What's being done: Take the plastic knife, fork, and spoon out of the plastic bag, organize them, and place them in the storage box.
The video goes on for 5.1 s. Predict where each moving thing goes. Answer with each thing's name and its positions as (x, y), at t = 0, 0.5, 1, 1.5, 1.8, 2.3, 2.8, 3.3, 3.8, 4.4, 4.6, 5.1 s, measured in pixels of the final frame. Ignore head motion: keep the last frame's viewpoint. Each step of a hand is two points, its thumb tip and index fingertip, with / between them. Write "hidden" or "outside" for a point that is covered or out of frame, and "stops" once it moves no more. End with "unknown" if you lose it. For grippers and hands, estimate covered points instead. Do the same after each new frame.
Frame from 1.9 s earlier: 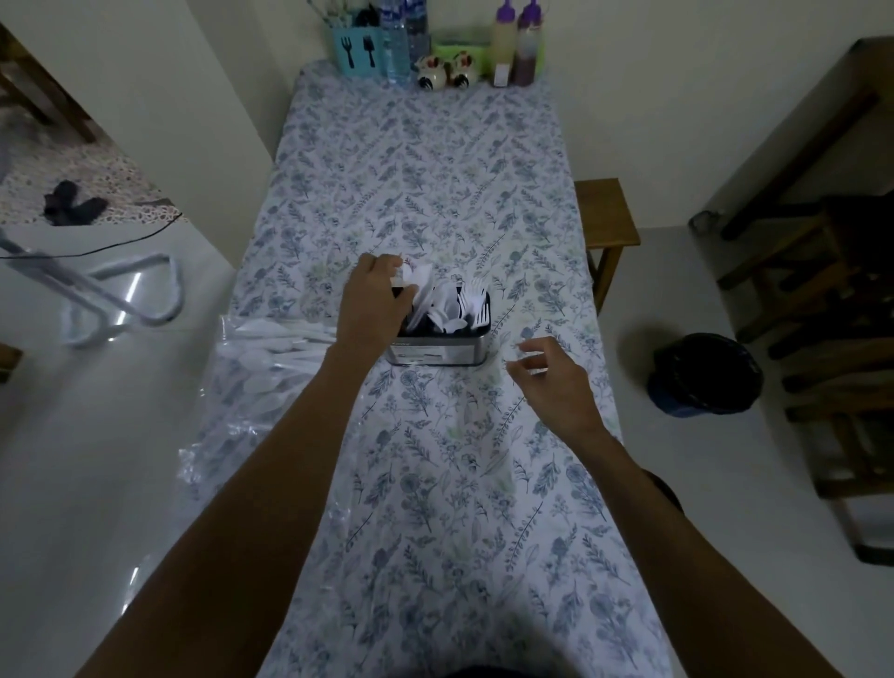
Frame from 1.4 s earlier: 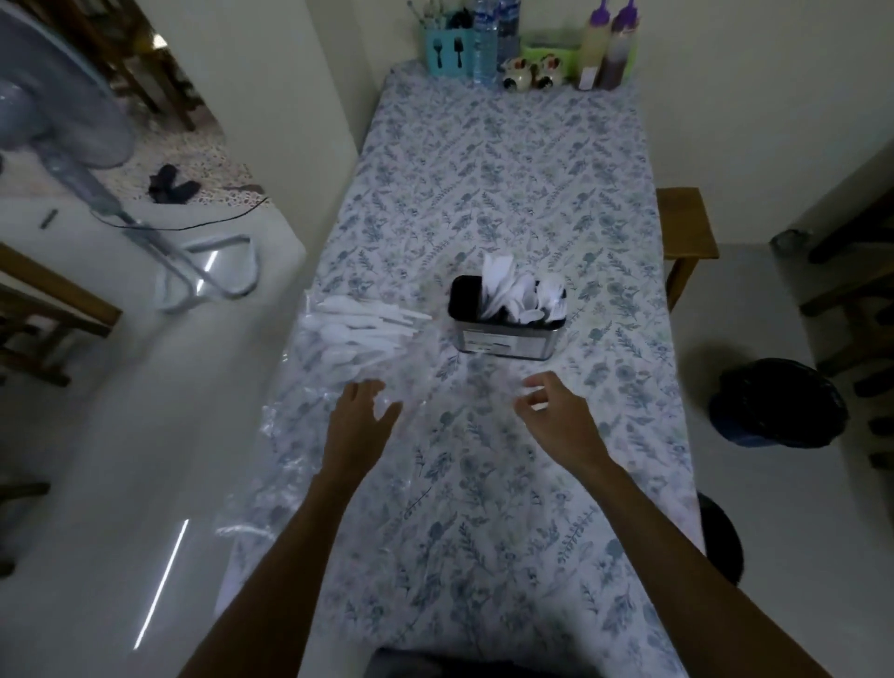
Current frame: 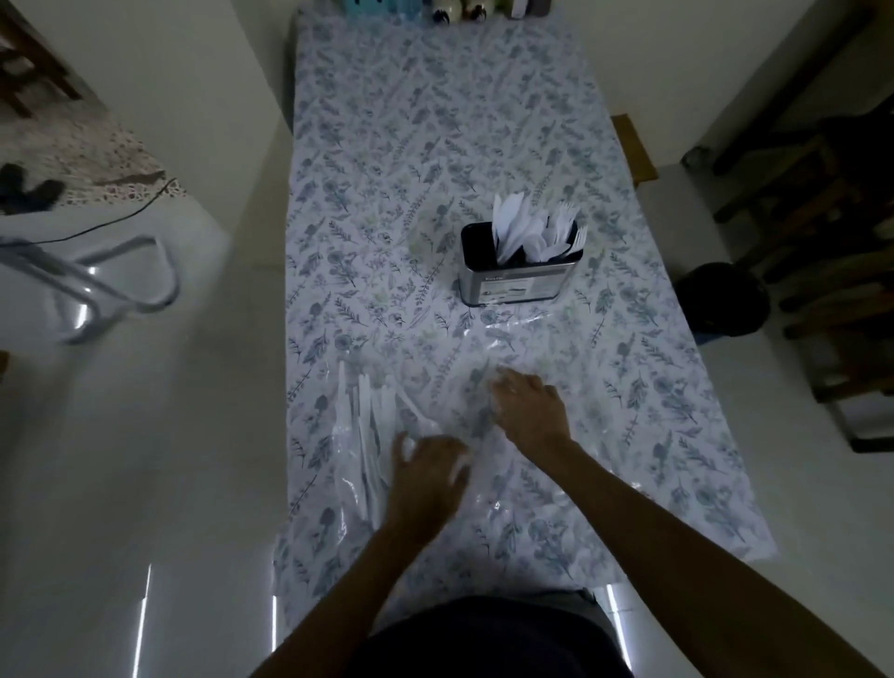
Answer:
clear plastic bag: (454, 426) (460, 431) (423, 456) (406, 460) (406, 459) (406, 459) (405, 439) (396, 439) (398, 435) (394, 431) (391, 425) (406, 421)
pile of mixed white plastic cutlery: (374, 436) (384, 448) (386, 451) (504, 426) (495, 429) (503, 456) (503, 438) (493, 437) (508, 412) (499, 418) (499, 417) (503, 454)
left hand: (465, 468)/(464, 451) (330, 446)/(338, 455) (299, 438)/(306, 438) (299, 419)/(304, 422) (305, 416)/(311, 437) (288, 394)/(298, 402) (287, 433)/(250, 411) (461, 458)/(444, 442) (492, 463)/(481, 476) (464, 449)/(466, 436) (457, 445)/(459, 444) (462, 416)/(463, 416)
right hand: (504, 421)/(501, 393) (507, 415)/(502, 409) (490, 436)/(495, 437) (493, 434)/(493, 429) (499, 438)/(497, 429) (512, 438)/(509, 428) (576, 456)/(571, 448) (534, 452)/(514, 438) (509, 452)/(493, 437) (546, 460)/(481, 438) (537, 459)/(471, 431) (542, 465)/(535, 463)

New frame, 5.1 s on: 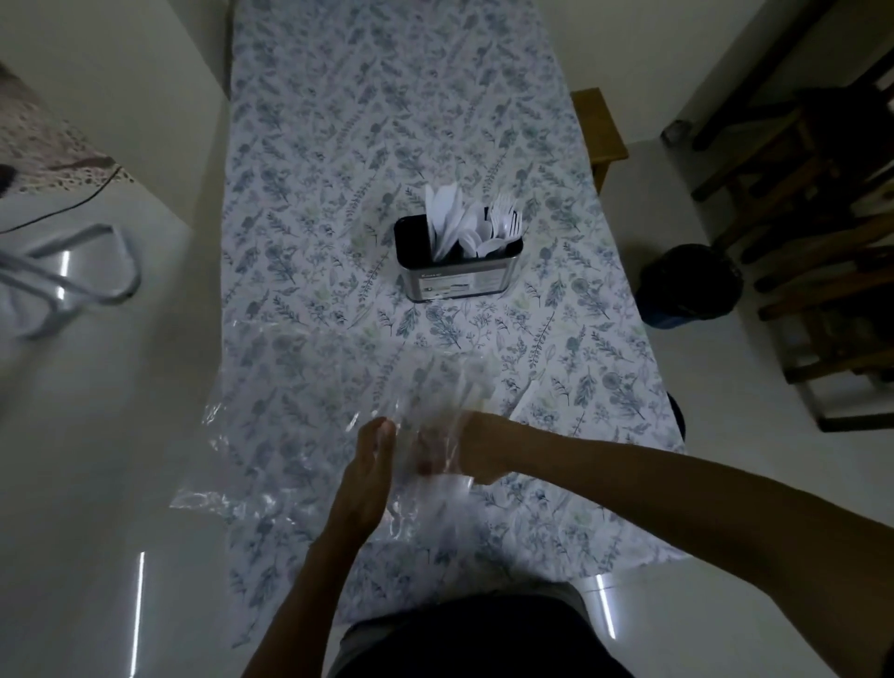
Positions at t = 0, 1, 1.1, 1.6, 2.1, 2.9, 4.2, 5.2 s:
clear plastic bag: (342, 426) (316, 336) (306, 364) stops
pile of mixed white plastic cutlery: (450, 454) (504, 453) stops
bunch of white plastic spoons: hidden hidden hidden hidden hidden (564, 443) (545, 449) (504, 462)
left hand: (388, 425)/(397, 422) (358, 440)/(345, 394) (371, 467)/(356, 419) (331, 491)/(329, 438) (403, 488)/(397, 444) (537, 426)/(547, 419) (540, 399)/(551, 428) (514, 435)/(524, 438)
right hand: (485, 466)/(479, 465) (533, 444)/(515, 383) (553, 425)/(571, 382) (516, 453)/(538, 440) (545, 501)/(557, 508) (602, 462)/(610, 447) (552, 440)/(552, 434) (516, 451)/(526, 462)

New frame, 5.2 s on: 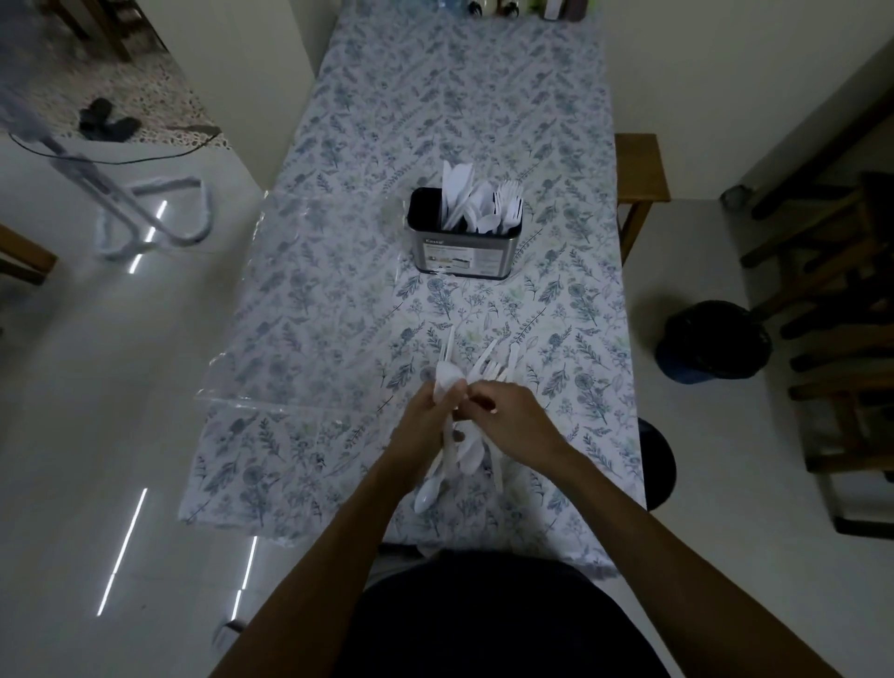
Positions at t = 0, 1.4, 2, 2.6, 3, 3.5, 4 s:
bunch of white plastic spoons: (448, 405) (405, 418) (399, 439) (370, 444) (403, 439) (395, 432) (446, 417)
left hand: (462, 382)/(473, 391) (413, 370)/(420, 391) (387, 375)/(425, 409) (354, 391)/(379, 406) (411, 395)/(419, 410) (414, 391)/(409, 403) (463, 384)/(475, 402)
right hand: (462, 398)/(469, 411) (580, 401)/(579, 396) (450, 419)/(455, 408) (449, 430)/(448, 429) (428, 419)/(432, 428) (526, 426)/(528, 432) (466, 407)/(467, 396)

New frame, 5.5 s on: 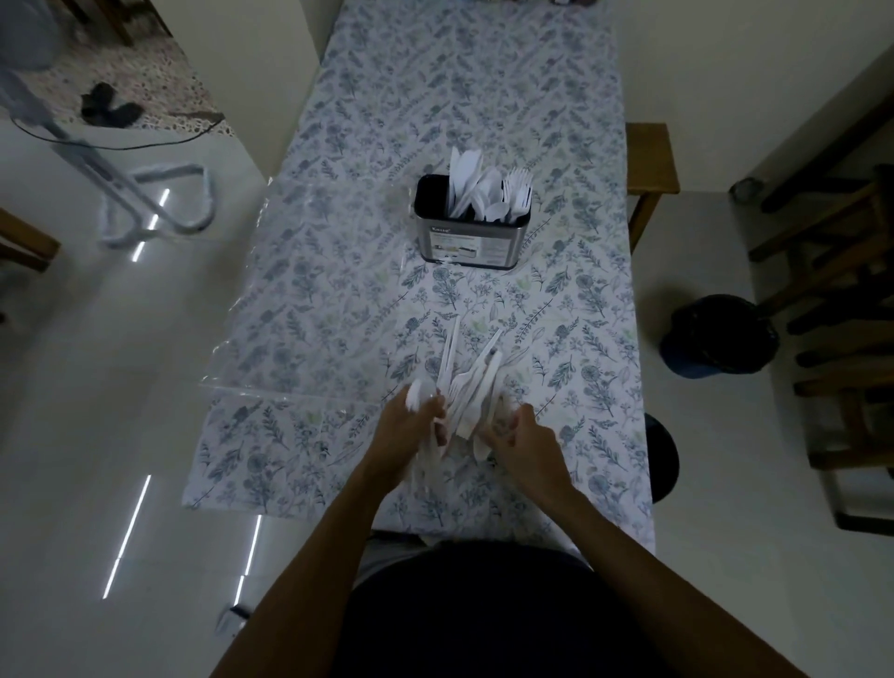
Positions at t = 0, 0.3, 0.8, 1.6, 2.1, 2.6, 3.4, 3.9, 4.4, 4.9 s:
pile of mixed white plastic cutlery: (468, 394) (468, 394) (468, 394) (473, 408) (490, 408) stops
bunch of white plastic spoons: (422, 424) (405, 403) (433, 392) (368, 436) (355, 439) (379, 411) (359, 426) (413, 399) (491, 389) (508, 325)
left hand: (440, 399)/(443, 400) (430, 371)/(420, 378) (459, 367)/(460, 372) (374, 390)/(381, 393) (377, 404)/(375, 400) (384, 361)/(403, 371) (377, 400)/(370, 385) (431, 370)/(434, 369) (497, 439)/(485, 316) (514, 353)/(509, 362)
right hand: (477, 429)/(507, 429) (535, 418)/(542, 411) (466, 370)/(473, 359) (509, 425)/(490, 418) (428, 424)/(422, 420) (403, 349)/(403, 342) (435, 407)/(434, 408) (426, 378)/(425, 368) (463, 378)/(472, 340) (481, 325)/(489, 317)

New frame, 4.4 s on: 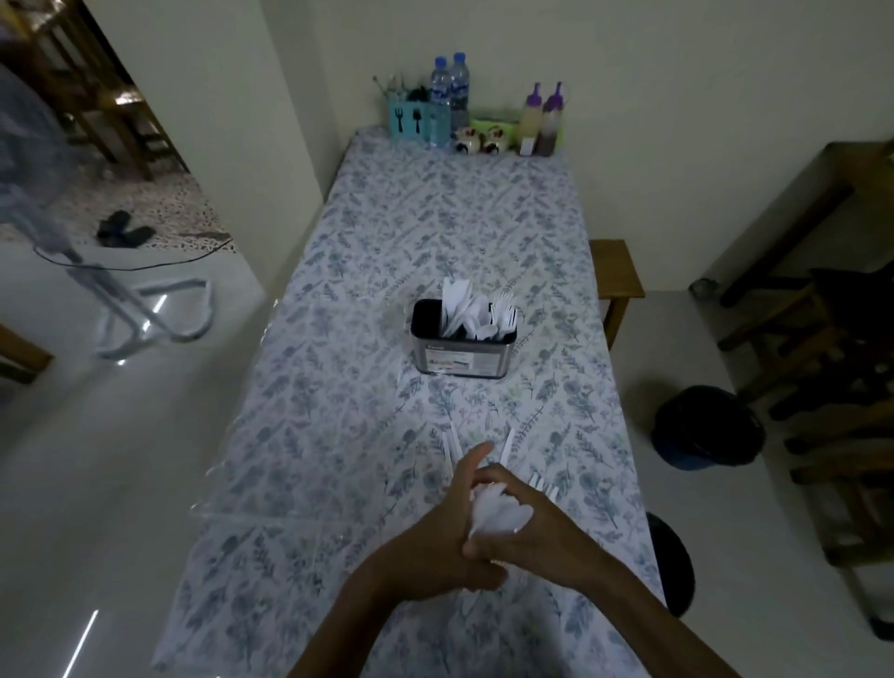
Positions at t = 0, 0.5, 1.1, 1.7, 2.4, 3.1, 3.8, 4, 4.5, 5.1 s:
bunch of white plastic spoons: (496, 514) (505, 455) (485, 428) (497, 399) (511, 316) (504, 310) (502, 309) (487, 310) (484, 318) (481, 327)
left hand: (506, 570)/(485, 438) (515, 475)/(512, 485) (475, 433)/(478, 446) (481, 416)/(454, 350) (459, 375)/(448, 335) (464, 338)/(457, 322) (464, 337)/(462, 324) (459, 342)/(452, 331) (460, 335)/(456, 328) (457, 358)/(452, 333)
right hand: (469, 505)/(474, 465) (484, 454)/(490, 444) (434, 437)/(460, 406) (450, 407)/(458, 396) (475, 323)/(502, 331) (471, 317)/(489, 315) (472, 316)/(490, 324) (450, 319)/(486, 296) (444, 263)/(457, 249) (456, 255)/(480, 240)

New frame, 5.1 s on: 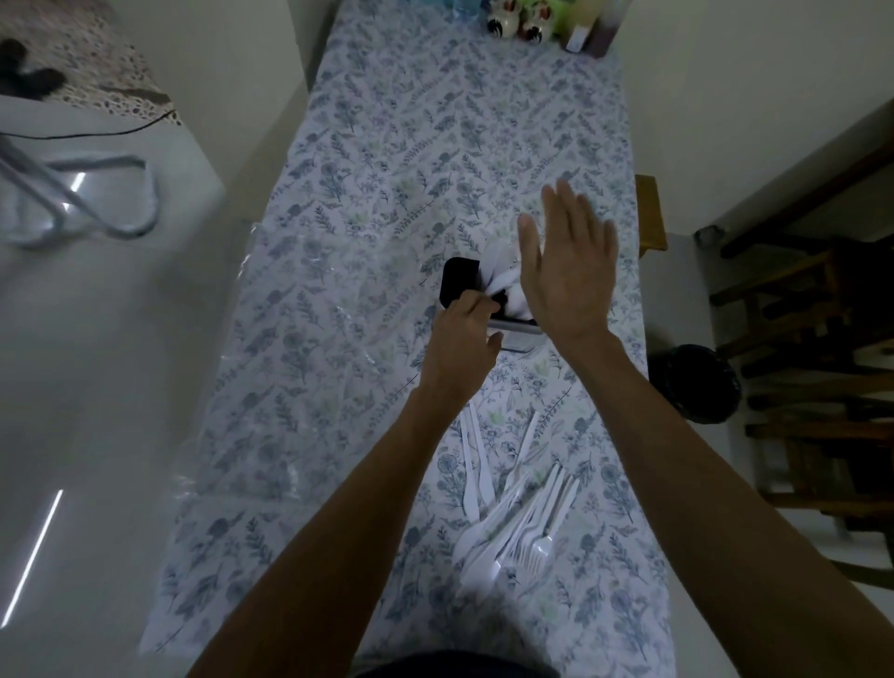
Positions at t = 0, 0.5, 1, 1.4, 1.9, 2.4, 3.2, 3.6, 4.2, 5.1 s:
bunch of white plastic forks: (543, 528) (543, 528) (543, 528) (556, 532) (548, 534) (502, 516) (466, 496) (441, 474) (427, 485) (448, 486)
left hand: (494, 341)/(491, 309) (496, 341)/(494, 312) (510, 455)/(479, 400) (515, 529)/(487, 481) (521, 539)/(514, 508) (513, 529)/(503, 495) (473, 503)/(470, 525) (464, 479)/(464, 465) (441, 468)/(450, 505) (471, 460)/(477, 498)
right hand: (526, 221)/(552, 197) (495, 271)/(529, 230) (570, 488)/(573, 487) (553, 539)/(573, 566) (567, 549)/(577, 537) (544, 533)/(552, 538) (534, 535)/(548, 542) (601, 527)/(602, 524) (538, 456)/(538, 436) (463, 538)/(474, 535)

